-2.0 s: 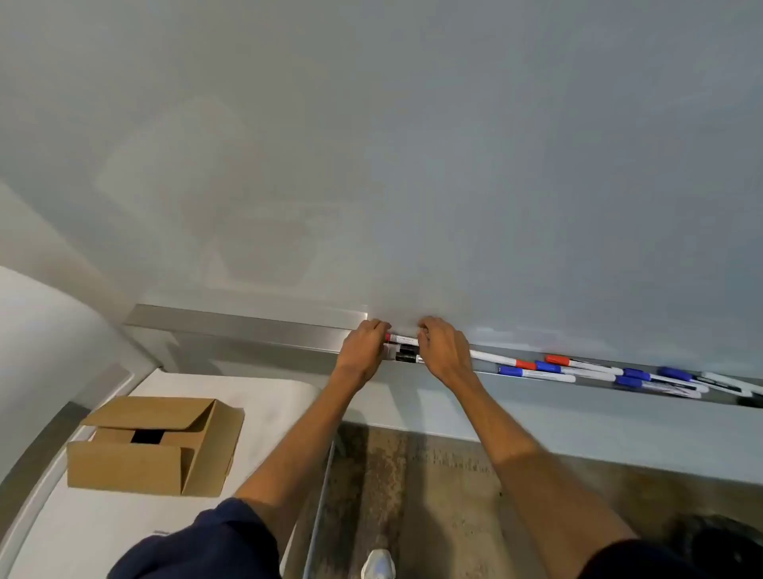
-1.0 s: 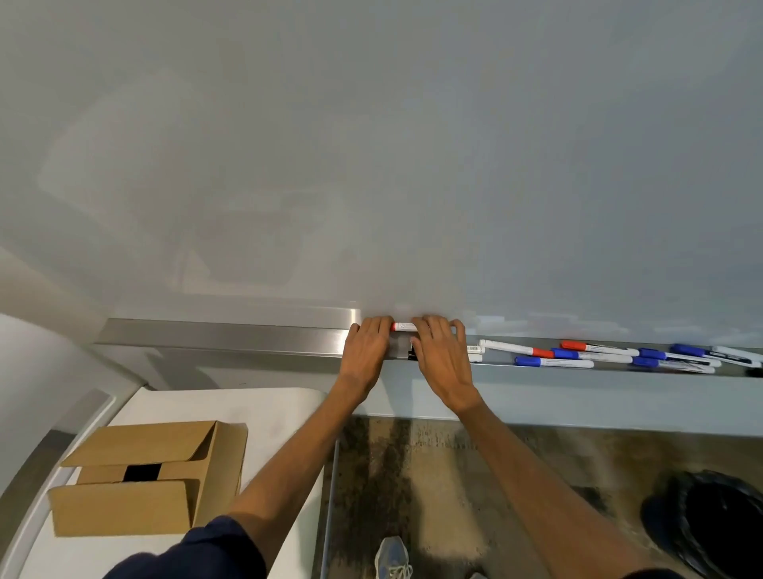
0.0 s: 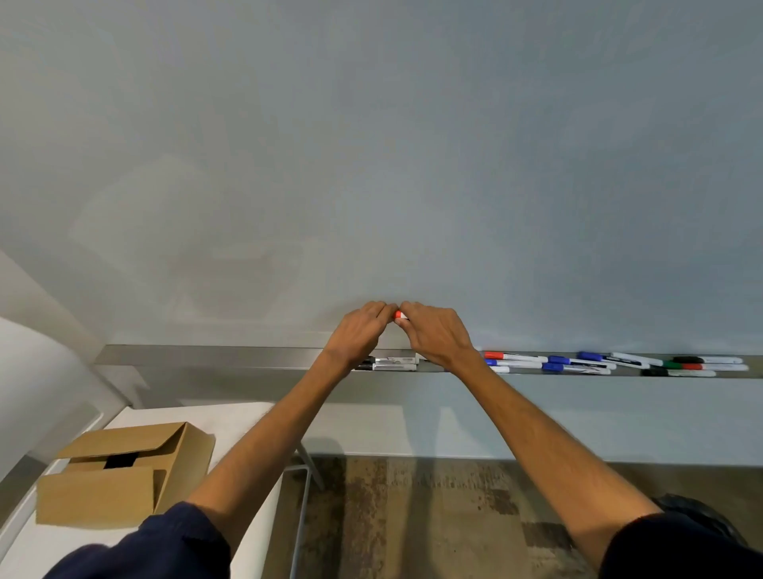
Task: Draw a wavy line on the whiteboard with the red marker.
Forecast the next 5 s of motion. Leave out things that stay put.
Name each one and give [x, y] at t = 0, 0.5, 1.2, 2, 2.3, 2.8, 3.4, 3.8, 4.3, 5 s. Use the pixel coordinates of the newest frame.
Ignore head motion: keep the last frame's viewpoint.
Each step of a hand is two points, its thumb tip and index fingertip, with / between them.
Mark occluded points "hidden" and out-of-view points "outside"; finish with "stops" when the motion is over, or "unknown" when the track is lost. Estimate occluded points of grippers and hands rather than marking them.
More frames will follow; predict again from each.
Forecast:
red marker: [408, 319] [450, 303] [525, 112] outside outside outside outside outside outside outside
left hand: [369, 324]/[389, 310] [405, 307]/[422, 294] [430, 127]/[425, 101] outside outside outside outside outside outside outside
right hand: [399, 315]/[404, 312] [438, 298]/[451, 298] [523, 116]/[527, 95] outside outside outside outside outside outside outside

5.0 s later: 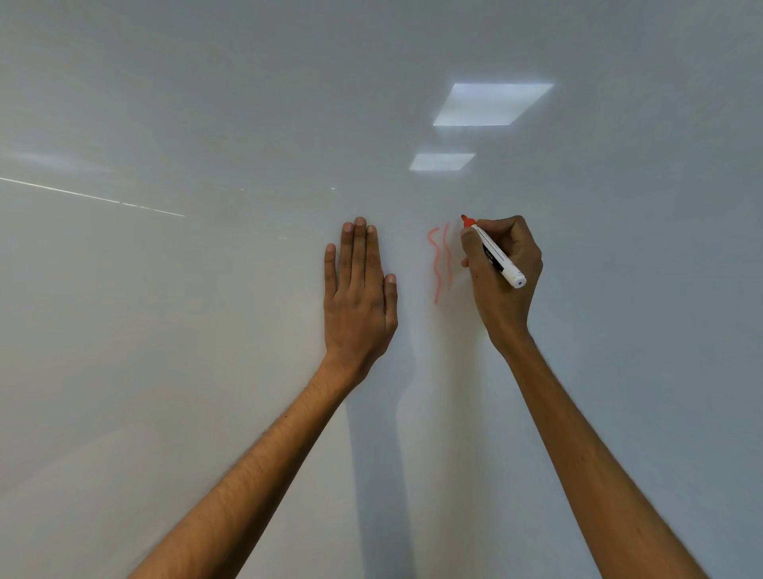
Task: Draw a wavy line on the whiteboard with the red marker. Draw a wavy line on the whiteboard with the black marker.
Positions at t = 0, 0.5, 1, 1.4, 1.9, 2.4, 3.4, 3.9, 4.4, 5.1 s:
red marker: [496, 254] [497, 276] [500, 321] [500, 329] [490, 365] [499, 419] [471, 457] [393, 486] outside outside
red marker cap: hidden [384, 284] [389, 279] [390, 283] [389, 374] [414, 421] [411, 456] [346, 480] outside outside
left hand: [384, 273]/[364, 229] [376, 284]/[361, 233] [385, 280]/[367, 244] [387, 292]/[375, 261] [392, 382]/[395, 361] [421, 424]/[415, 408] [406, 460]/[410, 447] [347, 484]/[347, 470] outside outside
right hand: [471, 231]/[478, 234] [470, 254]/[477, 259] [474, 295]/[482, 305] [468, 308]/[473, 306] [456, 348]/[447, 355] [461, 403]/[452, 407] [432, 440]/[430, 451] [412, 460]/[404, 465] outside outside

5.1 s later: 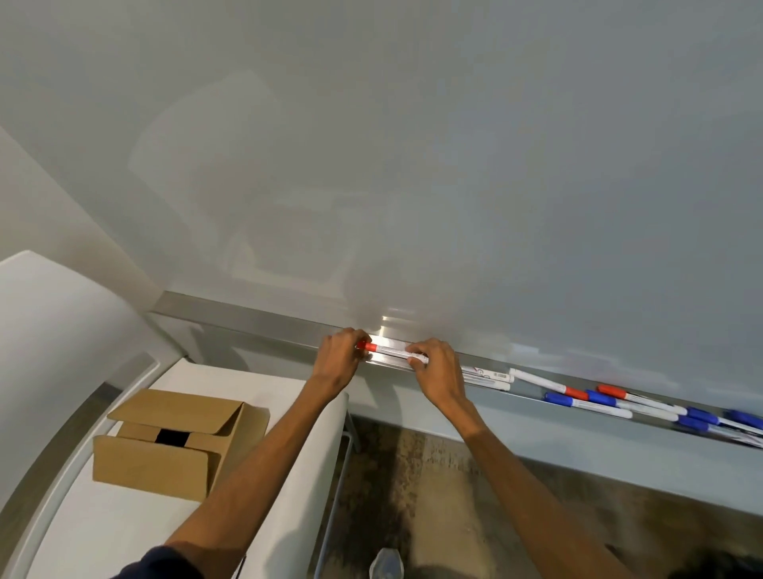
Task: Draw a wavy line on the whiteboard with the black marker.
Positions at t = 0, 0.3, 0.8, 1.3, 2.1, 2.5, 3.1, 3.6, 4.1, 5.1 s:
black marker with printed label: [484, 374] [484, 374] [484, 374] [466, 368] [477, 359] [511, 361] [570, 403] [736, 352] outside hidden
black marker cap: hidden hidden hidden [453, 364] [463, 354] [497, 358] [568, 406] [751, 376] outside hidden
left hand: [365, 353]/[368, 343] [366, 354]/[369, 348] [391, 349]/[393, 346] [446, 361]/[449, 353] [450, 353]/[457, 345] [474, 358]/[487, 339] [522, 380]/[533, 377] [639, 325]/[636, 310] outside unknown
right hand: [411, 359]/[408, 349] [410, 361]/[407, 352] [435, 360]/[432, 349] [474, 368]/[473, 366] [470, 360]/[470, 348] [491, 356]/[491, 344] [545, 388]/[549, 374] [675, 323]/[667, 322] outside unknown

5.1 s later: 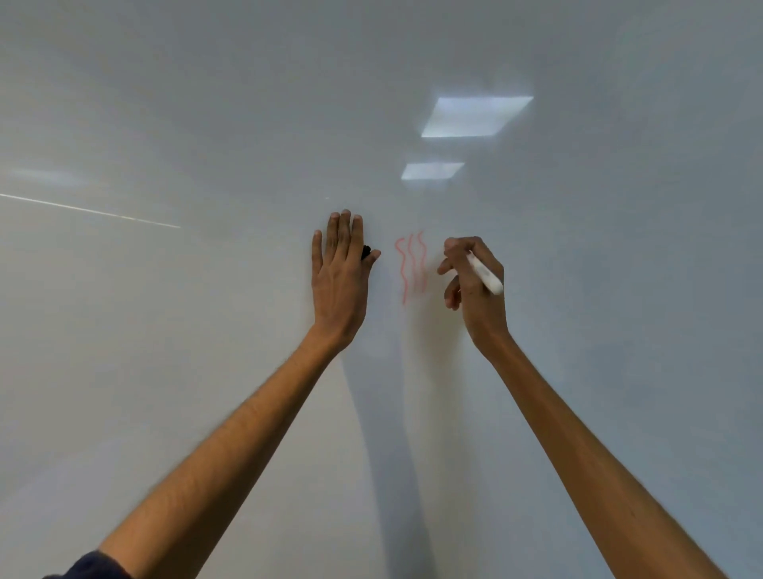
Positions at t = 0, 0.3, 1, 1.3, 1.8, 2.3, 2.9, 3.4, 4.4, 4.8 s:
black marker with printed label: [483, 272] [480, 255] [480, 273] [478, 295] [487, 310] [486, 260] [490, 306] [506, 267] [508, 298] [509, 320]
left hand: [372, 252]/[352, 220] [371, 252]/[349, 220] [367, 254]/[351, 221] [368, 256]/[351, 221] [369, 256]/[353, 222] [372, 257]/[360, 224] [374, 258]/[362, 226] [376, 260]/[359, 227] [374, 262]/[357, 230] [373, 264]/[357, 236]
right hand: [448, 245]/[448, 260] [465, 234]/[461, 229] [462, 254]/[461, 257] [461, 275]/[461, 279] [467, 287]/[469, 294] [466, 241]/[468, 245] [471, 286]/[474, 293] [482, 248]/[493, 243] [484, 284]/[489, 291] [484, 309]/[488, 312]

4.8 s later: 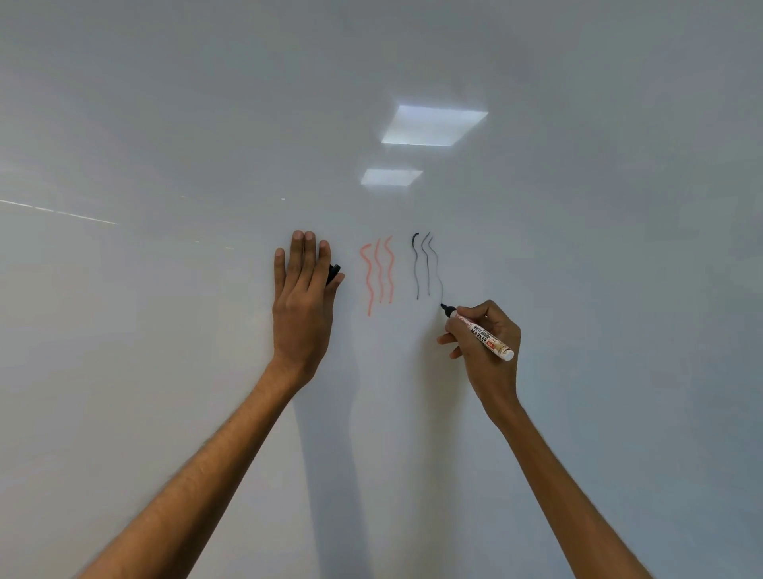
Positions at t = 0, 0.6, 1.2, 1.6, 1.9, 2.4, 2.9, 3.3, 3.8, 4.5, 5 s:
black marker with printed label: [479, 333] [448, 430] [407, 505] [375, 526] [360, 541] outside outside outside outside stops
black marker cap: [333, 272] [336, 448] [334, 537] [324, 556] [309, 568] outside outside outside outside outside outside
left hand: [336, 271]/[318, 240] [344, 449]/[347, 428] [348, 537]/[345, 535] [326, 555]/[328, 552] [308, 564]/[312, 562] outside outside outside outside outside outside
right hand: [454, 320]/[458, 324] [427, 420]/[416, 424] [389, 502]/[373, 520] [353, 529]/[341, 545] [334, 541]/[324, 562] outside outside outside outside outside outside

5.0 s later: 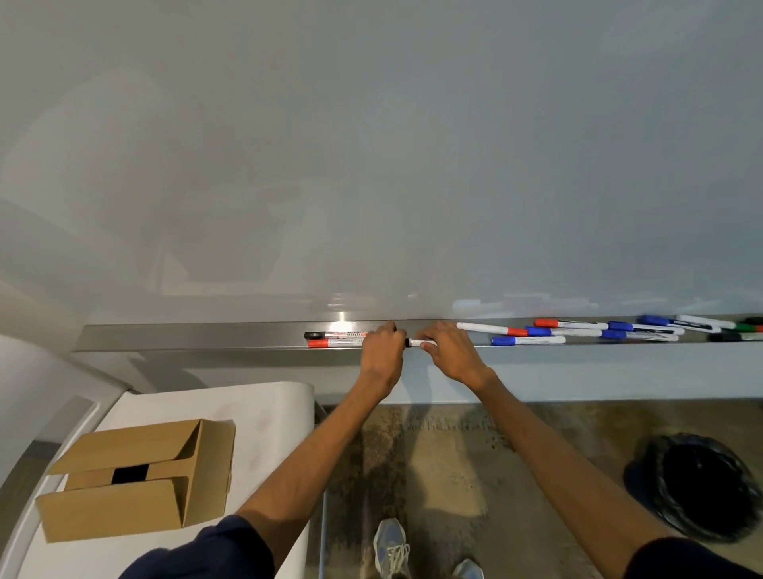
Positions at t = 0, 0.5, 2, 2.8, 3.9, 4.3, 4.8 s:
black marker with white barrel: [421, 343] [441, 337] outside hidden hidden hidden hidden
black marker cap: [407, 343] [423, 333] outside hidden hidden hidden hidden
left hand: [397, 345]/[401, 335] [419, 333]/[422, 331] outside unknown
right hand: [422, 342]/[417, 337] [428, 337]/[428, 328] outside unknown

